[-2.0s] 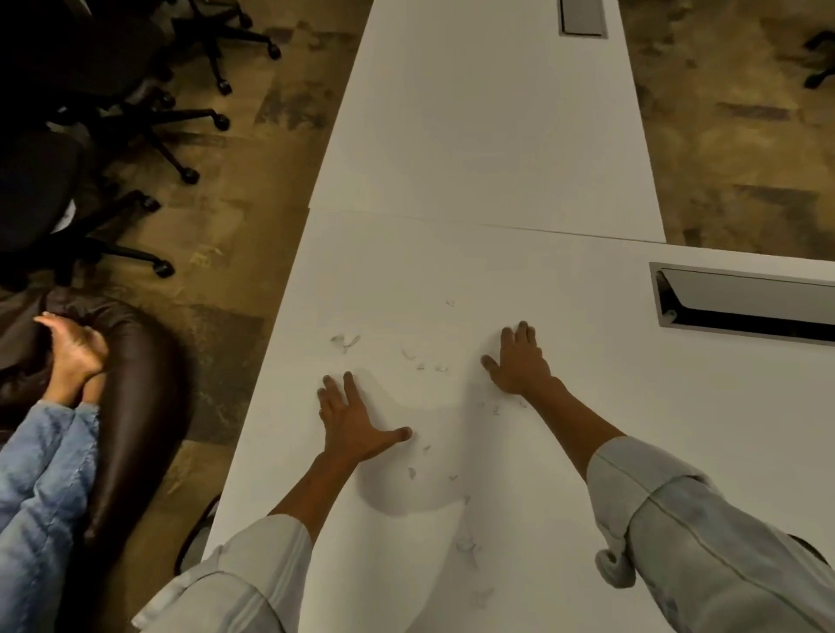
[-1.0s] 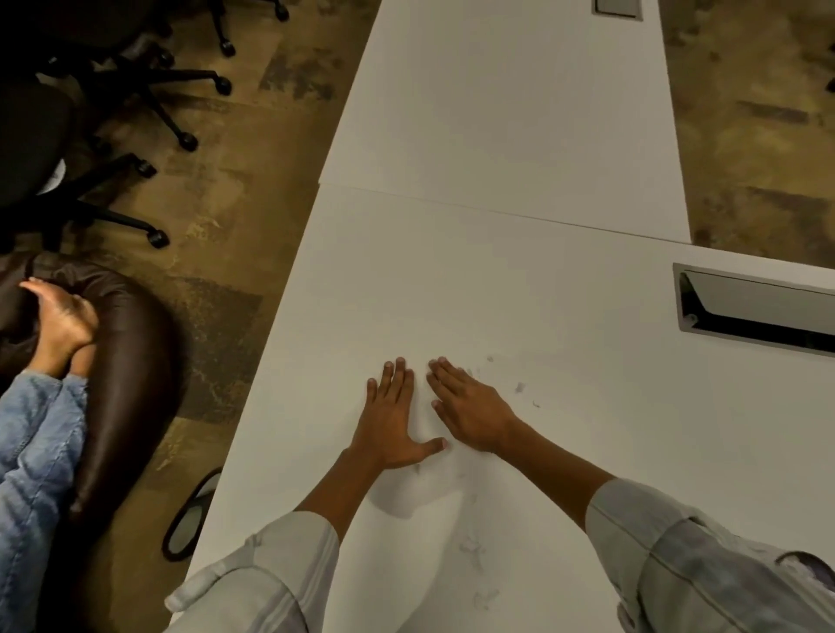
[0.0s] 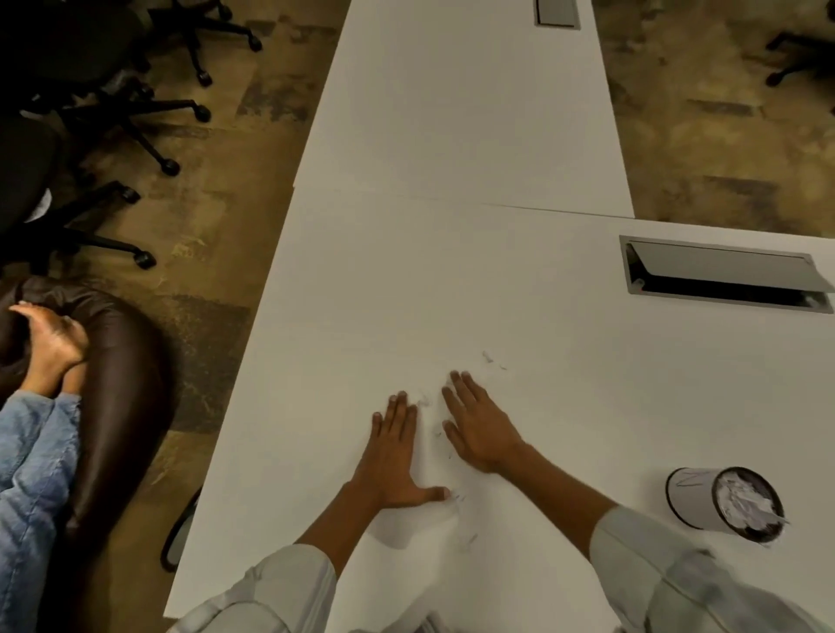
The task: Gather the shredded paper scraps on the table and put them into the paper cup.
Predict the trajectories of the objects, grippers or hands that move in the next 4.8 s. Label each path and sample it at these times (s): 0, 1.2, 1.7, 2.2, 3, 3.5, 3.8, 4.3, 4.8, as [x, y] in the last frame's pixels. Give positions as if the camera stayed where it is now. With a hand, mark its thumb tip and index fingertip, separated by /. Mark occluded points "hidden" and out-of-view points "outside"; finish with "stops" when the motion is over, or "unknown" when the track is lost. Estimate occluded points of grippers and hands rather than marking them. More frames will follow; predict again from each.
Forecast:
bunch of white shredded paper scraps: [437, 463] [454, 538] [453, 517] [470, 508] [757, 497] [751, 502] stops
left hand: [454, 493]/[410, 402] [489, 588]/[457, 473] [442, 534]/[451, 493] [466, 521]/[476, 519] [789, 521]/[785, 502] [723, 512]/[714, 434] [575, 507]/[559, 432] [526, 590]/[508, 474] [481, 610]/[471, 500]
right hand: [447, 420]/[451, 390] [471, 523]/[474, 471] [453, 531]/[460, 472] [501, 525]/[486, 522] [789, 519]/[788, 501] outside [764, 575]/[775, 540] [653, 561]/[661, 532] [495, 574]/[510, 523]

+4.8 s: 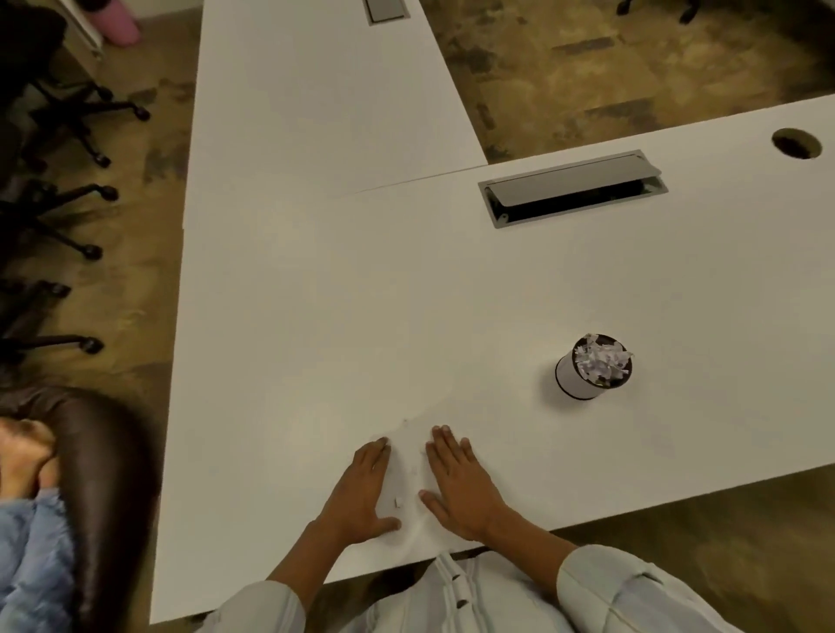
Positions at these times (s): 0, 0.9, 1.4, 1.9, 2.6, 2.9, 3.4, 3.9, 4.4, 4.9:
small pinch of white paper scraps: [406, 476] [406, 485] [485, 427] [620, 352] hidden hidden hidden hidden hidden hidden
curled white paper scrap: hidden [351, 491] [351, 491] [351, 491] [351, 491] [351, 491] [367, 460] [379, 451] [554, 354] [575, 345]
left hand: [411, 521]/[387, 439] [402, 517]/[402, 512] [417, 449]/[425, 441] [592, 351]/[602, 349] [388, 427]/[386, 399] [338, 507]/[332, 453] [363, 469]/[368, 450] [366, 479]/[370, 478] [557, 356]/[560, 359] [578, 352]/[585, 331]
right hand: [423, 492]/[433, 449] [440, 506]/[425, 491] [476, 424]/[468, 419] [621, 352]/[611, 339] [516, 405]/[513, 391] [439, 511]/[453, 473] [448, 499]/[442, 500] [471, 480]/[466, 480] [613, 352]/[609, 352] [643, 349]/[638, 338]

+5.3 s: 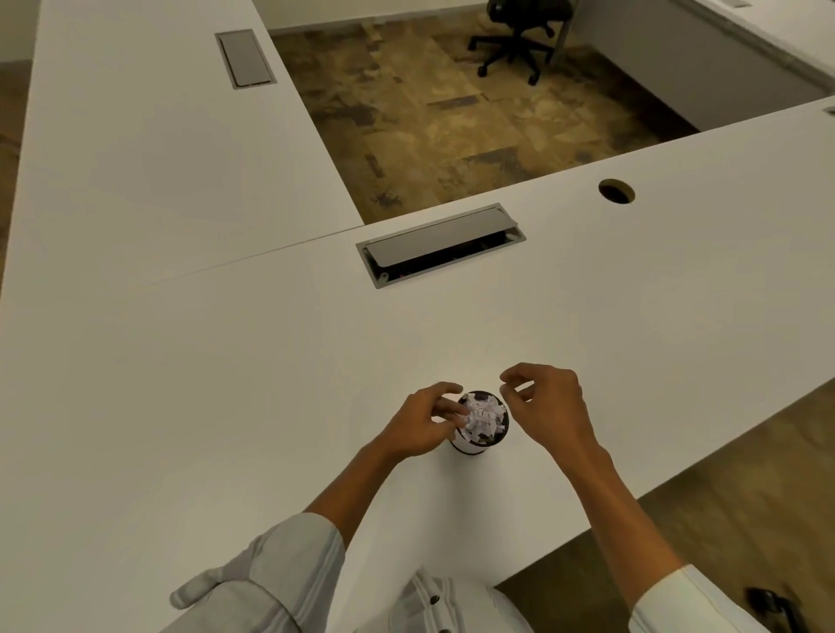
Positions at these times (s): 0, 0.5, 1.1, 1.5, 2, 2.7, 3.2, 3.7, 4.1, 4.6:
left hand: [449, 428]/[461, 392] [398, 430]/[396, 418] [445, 405]/[460, 397] [446, 413]/[468, 400] [385, 423]/[406, 408] [189, 393]/[169, 361] [84, 382]/[40, 346] [131, 452]/[100, 423] [162, 454]/[134, 426] [230, 442]/[219, 435]
right hand: [505, 387]/[502, 382] [507, 423]/[504, 418] [512, 421]/[511, 410] [517, 413]/[518, 401] [484, 424]/[478, 424] [384, 323]/[386, 304] [245, 436]/[242, 422] [276, 562]/[282, 560] [284, 565]/[288, 566] [486, 403]/[482, 408]

